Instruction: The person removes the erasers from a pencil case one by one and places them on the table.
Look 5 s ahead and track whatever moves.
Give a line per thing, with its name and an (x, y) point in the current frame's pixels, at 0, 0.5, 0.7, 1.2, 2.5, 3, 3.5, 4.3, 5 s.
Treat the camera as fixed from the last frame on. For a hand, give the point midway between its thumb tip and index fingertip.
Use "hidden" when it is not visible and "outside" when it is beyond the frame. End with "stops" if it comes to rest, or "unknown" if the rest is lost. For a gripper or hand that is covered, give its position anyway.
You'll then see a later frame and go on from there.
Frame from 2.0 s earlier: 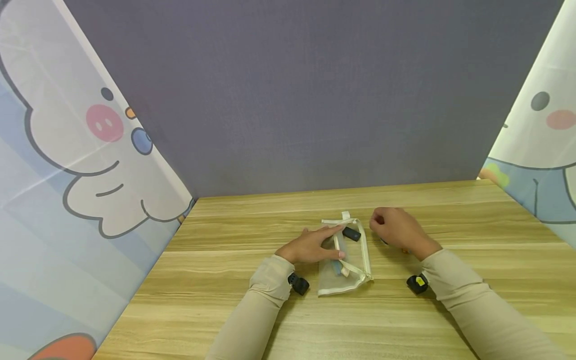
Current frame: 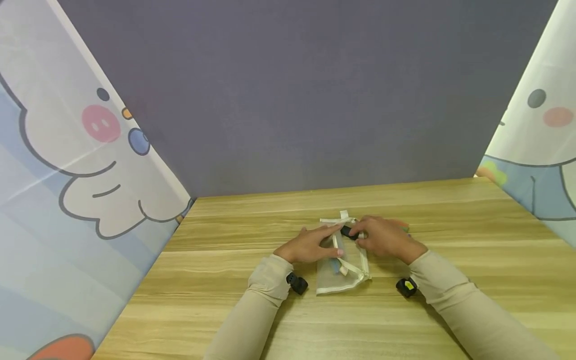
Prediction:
black eraser: (349, 232) (348, 232) (348, 233) (349, 231) (354, 237) (355, 235) (357, 228) (357, 226) (369, 214)
right hand: (354, 243) (354, 243) (354, 243) (354, 242) (352, 239) (354, 241) (357, 235) (357, 230) (369, 219)

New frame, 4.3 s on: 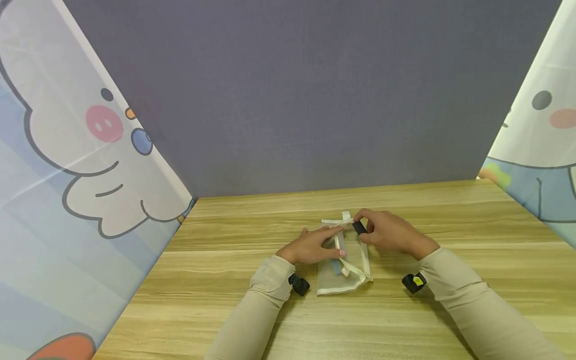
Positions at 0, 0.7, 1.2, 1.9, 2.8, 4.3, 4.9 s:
black eraser: (359, 228) (370, 216) (380, 213) (392, 212) (414, 220) (424, 234) (423, 237)
right hand: (359, 232) (371, 221) (382, 216) (392, 216) (416, 226) (430, 233) (416, 218)

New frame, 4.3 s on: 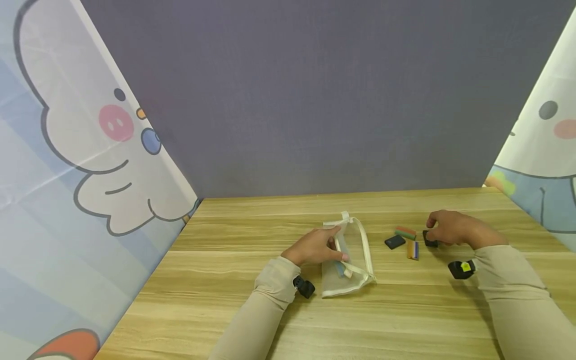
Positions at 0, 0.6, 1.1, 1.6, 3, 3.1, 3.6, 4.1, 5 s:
left hand: (349, 243) (348, 243) (348, 242) (348, 241) (341, 237) (341, 237) (338, 235) (337, 233) (339, 243)
right hand: (435, 238) (422, 223) (402, 224) (386, 224) (357, 241) (357, 243) (354, 248) (353, 251) (353, 253)

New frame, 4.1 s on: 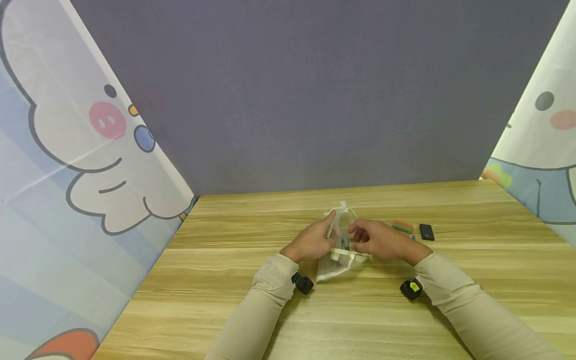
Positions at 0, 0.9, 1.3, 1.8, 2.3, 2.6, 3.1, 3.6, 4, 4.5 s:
clear mesh pencil case: (341, 246) (341, 241) (344, 237) (345, 237) (346, 236) stops
gray eraser: (346, 242) (348, 239) (348, 236) (350, 236) (351, 236) (353, 236) stops
left hand: (335, 226) (338, 236) (345, 233) (342, 232) (338, 228) (338, 227) (338, 224) (338, 224) (340, 240) (340, 239)

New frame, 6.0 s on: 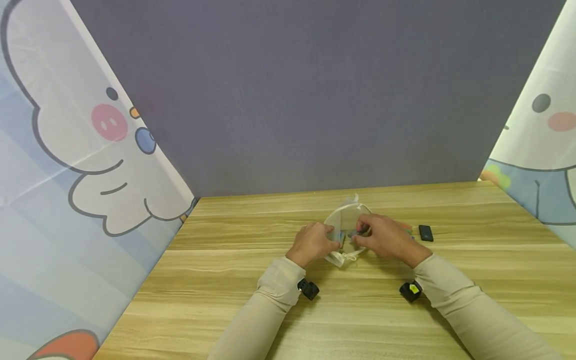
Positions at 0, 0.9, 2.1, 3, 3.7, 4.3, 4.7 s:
gray eraser: (354, 234) (362, 222) (376, 209) (403, 206) (420, 216) (425, 226) (425, 235)
right hand: (359, 240) (368, 225) (378, 209) (405, 208) (422, 224) (428, 236) (432, 243)

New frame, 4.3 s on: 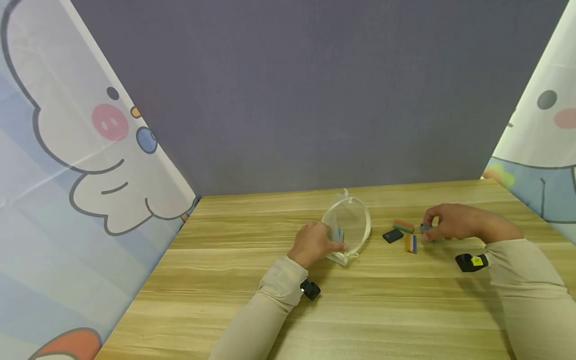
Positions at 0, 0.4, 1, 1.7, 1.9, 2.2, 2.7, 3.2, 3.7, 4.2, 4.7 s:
gray eraser: (426, 229) (426, 238) (427, 244) (432, 245) stops
light blue eraser: (338, 235) (338, 235) (338, 235) (338, 235) (338, 235) (338, 235) (338, 235) (338, 235) (338, 235) (349, 244) (349, 244)
left hand: (338, 252) (338, 252) (335, 249) (333, 247) (332, 245) (331, 245) (335, 237) (340, 241) stops
right hand: (429, 239) (434, 247) (436, 252) (418, 231) (408, 228) (393, 226) (370, 231) (359, 235) (356, 240) (354, 244) (353, 246)

